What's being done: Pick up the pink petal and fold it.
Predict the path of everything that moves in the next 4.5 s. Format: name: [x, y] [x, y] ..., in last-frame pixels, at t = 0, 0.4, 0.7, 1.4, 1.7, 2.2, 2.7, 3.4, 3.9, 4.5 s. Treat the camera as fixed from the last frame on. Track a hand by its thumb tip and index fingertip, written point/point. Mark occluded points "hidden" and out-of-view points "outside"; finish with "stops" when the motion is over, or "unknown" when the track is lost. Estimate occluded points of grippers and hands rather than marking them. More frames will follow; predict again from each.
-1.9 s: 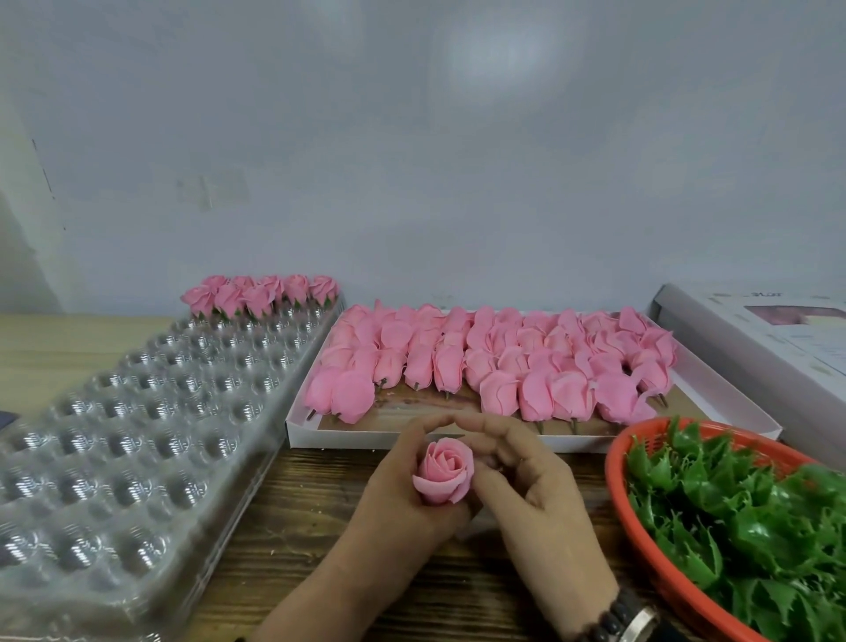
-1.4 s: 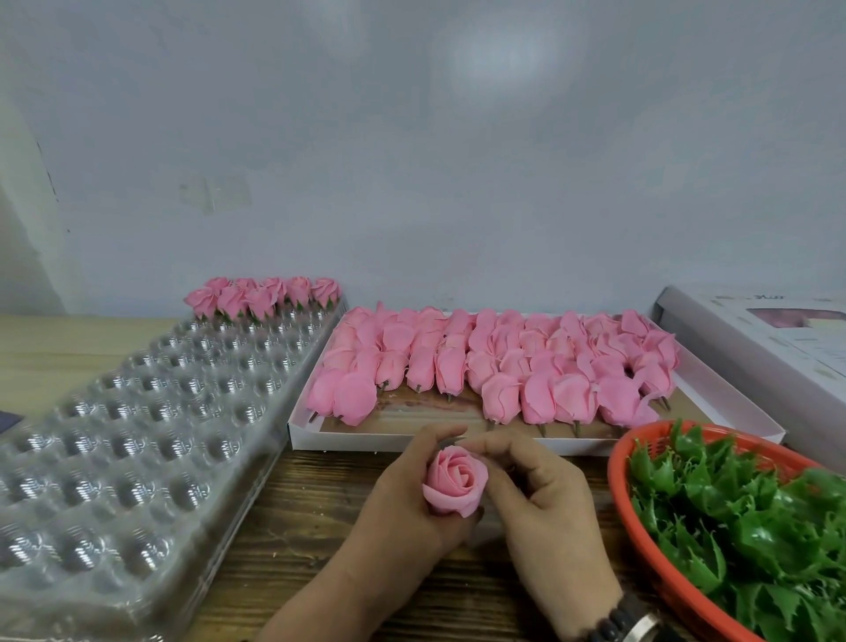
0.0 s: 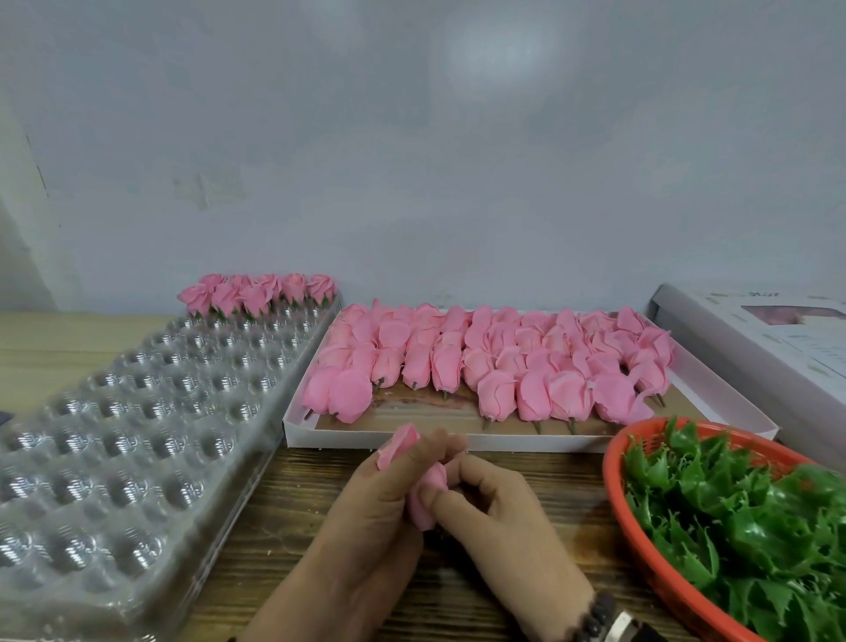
pink foam rose: [416, 474] [412, 464] [410, 482] [428, 499] [454, 500] [434, 479] [395, 454] [398, 450] [437, 482] [457, 459]
left hand: [471, 448]/[470, 450] [454, 444]/[468, 444] [427, 423]/[454, 440] [395, 412]/[461, 420] [471, 448]/[467, 421] [478, 498]/[491, 500] [432, 424]/[462, 445] [448, 457]/[440, 484] [462, 501]/[470, 479] [471, 481]/[458, 461]
right hand: [410, 482]/[417, 503] [405, 496]/[419, 477] [409, 486]/[399, 501] [407, 504]/[404, 463] [447, 461]/[449, 473] [439, 460]/[420, 453] [395, 498]/[425, 450] [444, 467]/[444, 425] [418, 487]/[407, 475] [470, 455]/[458, 450]

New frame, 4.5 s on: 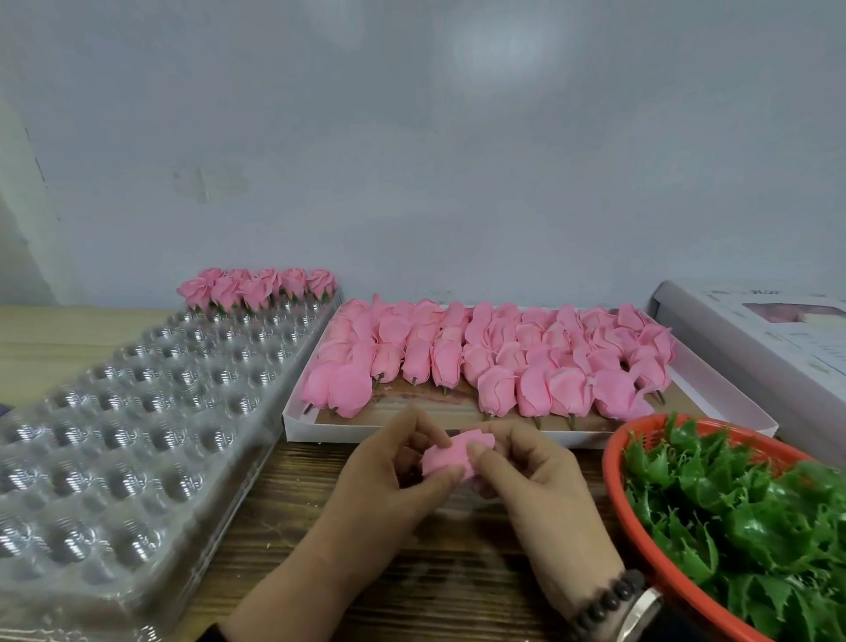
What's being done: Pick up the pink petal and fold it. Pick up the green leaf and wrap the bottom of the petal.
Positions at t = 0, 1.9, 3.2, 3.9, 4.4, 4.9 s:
green plastic leaf cup: hidden hidden [371, 418] [411, 444] [417, 437] [425, 435]
right hand: [468, 450]/[457, 445] [454, 468]/[444, 451] [443, 454]/[443, 435] [454, 455]/[455, 442] stops

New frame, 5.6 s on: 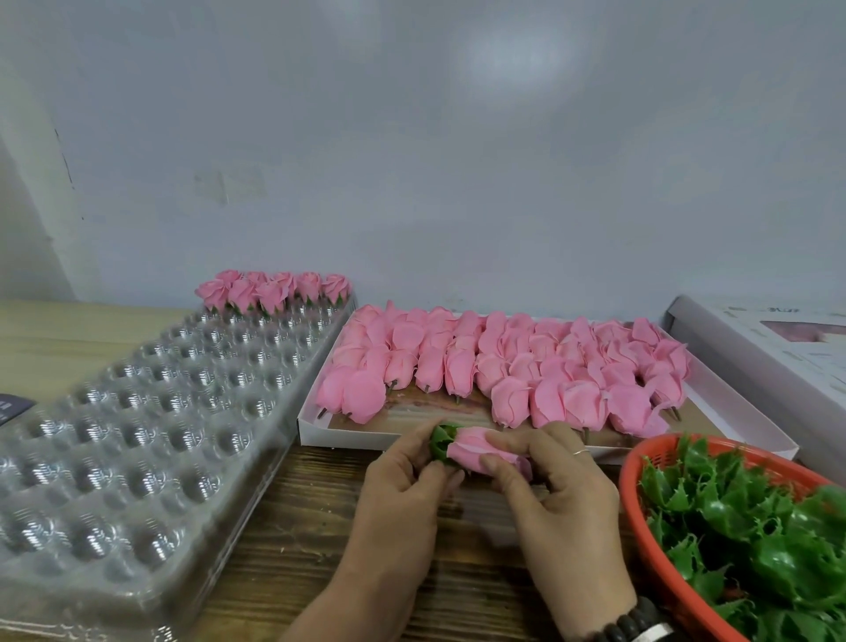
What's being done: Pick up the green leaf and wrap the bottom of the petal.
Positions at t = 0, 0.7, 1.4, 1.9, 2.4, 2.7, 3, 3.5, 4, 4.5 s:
pink foam rose: [486, 451] [499, 451] [478, 463] [454, 474] [424, 450] [423, 472] [423, 467] [419, 457] [432, 448] [412, 442]
green plastic leaf cup: [443, 442] [454, 447] [441, 455] [450, 472] [460, 492] [452, 498] [454, 491] [455, 479] stops
left hand: [454, 464]/[486, 432] [463, 475]/[484, 422] [473, 491]/[465, 415] [477, 489]/[493, 479] [487, 454]/[489, 422] [450, 430]/[456, 445] [432, 406]/[442, 425] [439, 420]/[470, 451] [495, 475]/[513, 464] [476, 446]/[487, 457]
right hand: [481, 462]/[479, 449] [494, 453]/[496, 447] [466, 467]/[459, 451] [437, 484]/[442, 419] [426, 505]/[433, 449] [415, 517]/[422, 488] [414, 503]/[419, 486] [403, 493]/[412, 463] [437, 472]/[435, 495] [420, 506]/[447, 446]

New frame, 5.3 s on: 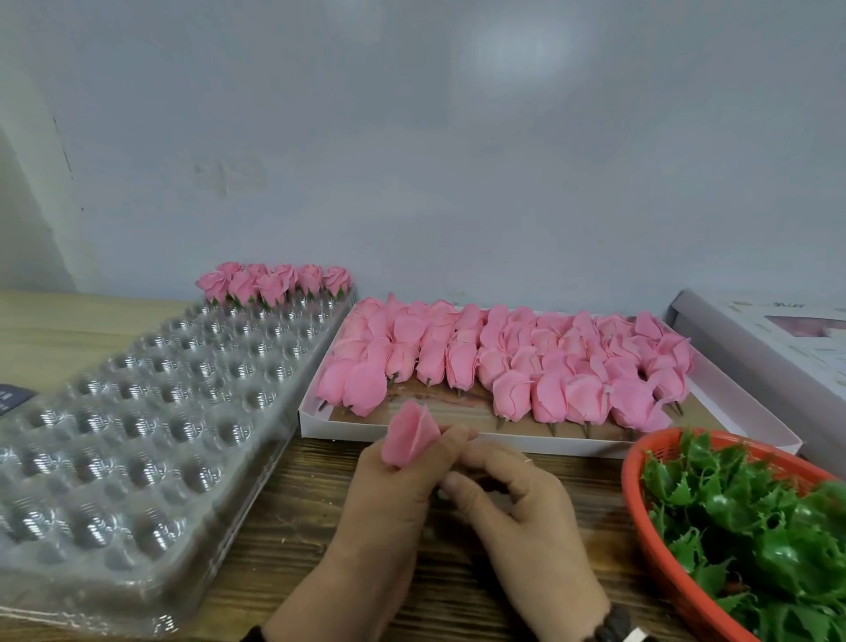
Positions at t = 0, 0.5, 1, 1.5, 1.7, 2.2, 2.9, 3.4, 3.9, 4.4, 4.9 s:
pink foam rose: [411, 436] [454, 475] [466, 471] [459, 475] [465, 483] [479, 474] [473, 477] [469, 479] [482, 497] [475, 483] [466, 468]
left hand: [482, 441]/[484, 441] [459, 500]/[498, 464] [479, 499]/[467, 461] [488, 488]/[487, 496] [506, 480]/[505, 497] [508, 482]/[508, 505] [485, 491]/[516, 484] [492, 468]/[510, 488] [513, 524]/[512, 551] [502, 476]/[520, 477] [511, 465]/[517, 504]
right hand: [431, 483]/[418, 468] [429, 497]/[414, 449] [442, 485]/[443, 472] [472, 454]/[451, 410] [477, 431]/[433, 411] [428, 508]/[424, 440] [423, 468]/[390, 465] [459, 452]/[437, 409] [425, 490]/[397, 452] [467, 441]/[423, 443] [467, 449]/[438, 390]

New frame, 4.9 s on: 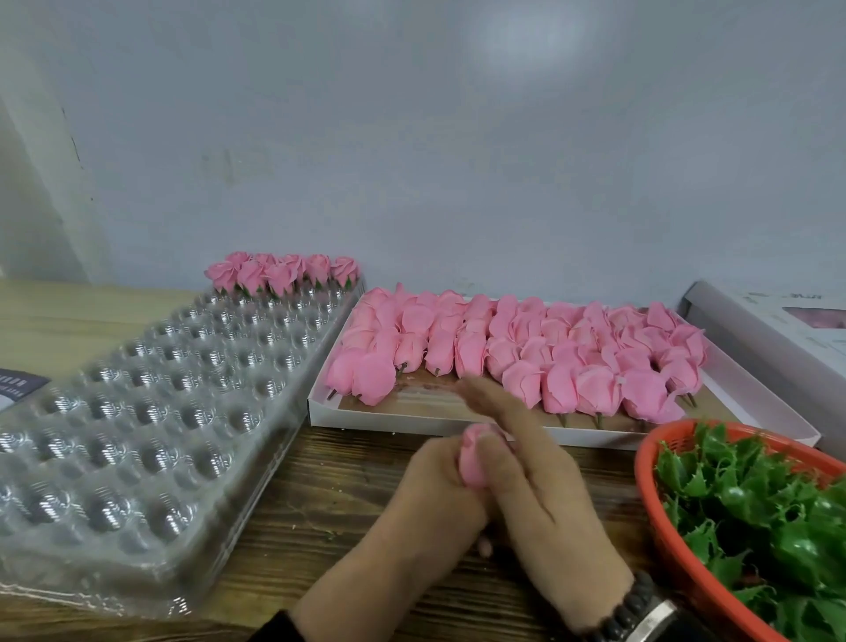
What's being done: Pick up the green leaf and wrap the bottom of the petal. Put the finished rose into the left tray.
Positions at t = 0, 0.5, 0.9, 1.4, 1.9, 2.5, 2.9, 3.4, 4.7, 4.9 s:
pink foam rose: [478, 454] [409, 421] [425, 428] [453, 413] [443, 409] [407, 371] [273, 248] hidden hidden hidden
green plastic leaf cup: hidden [450, 450] [468, 455] [490, 438] [476, 434] [436, 399] [294, 276] hidden hidden hidden
left hand: [523, 453]/[530, 491] [459, 401]/[477, 397] [470, 402]/[497, 409] [496, 441]/[489, 425] [490, 428]/[485, 430] [437, 380]/[440, 383] [300, 256]/[291, 264] unknown
right hand: [480, 434]/[450, 376] [427, 475]/[453, 433] [437, 476]/[449, 447] [455, 445]/[469, 437] [448, 453]/[463, 424] [437, 468]/[433, 414] [439, 501]/[439, 432] unknown

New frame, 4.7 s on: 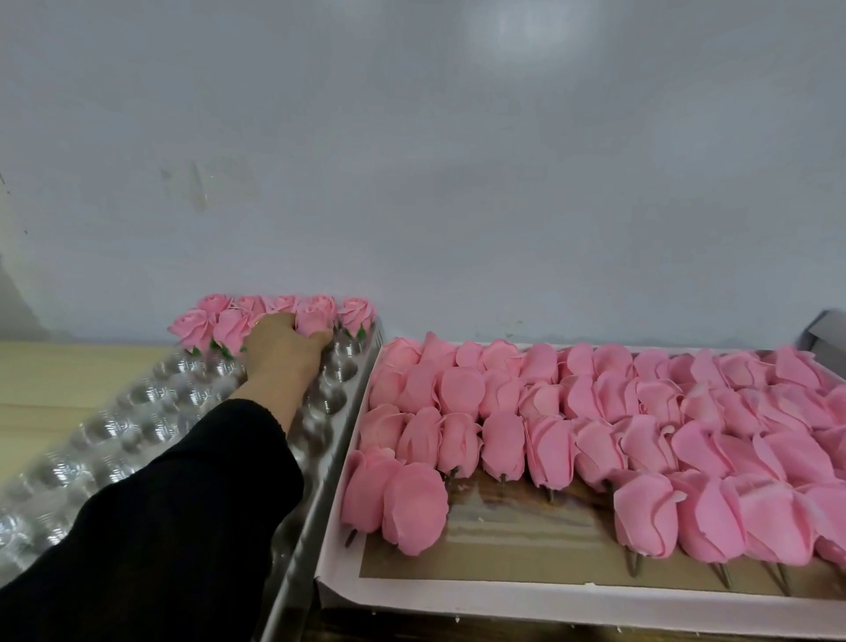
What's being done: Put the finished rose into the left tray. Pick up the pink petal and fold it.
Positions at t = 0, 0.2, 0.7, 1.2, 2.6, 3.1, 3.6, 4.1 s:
pink foam rose: hidden hidden hidden [307, 332] [315, 355] stops
pink foam rose: [646, 514] [646, 514] [646, 514] [646, 514] [647, 503] [675, 497] outside outside

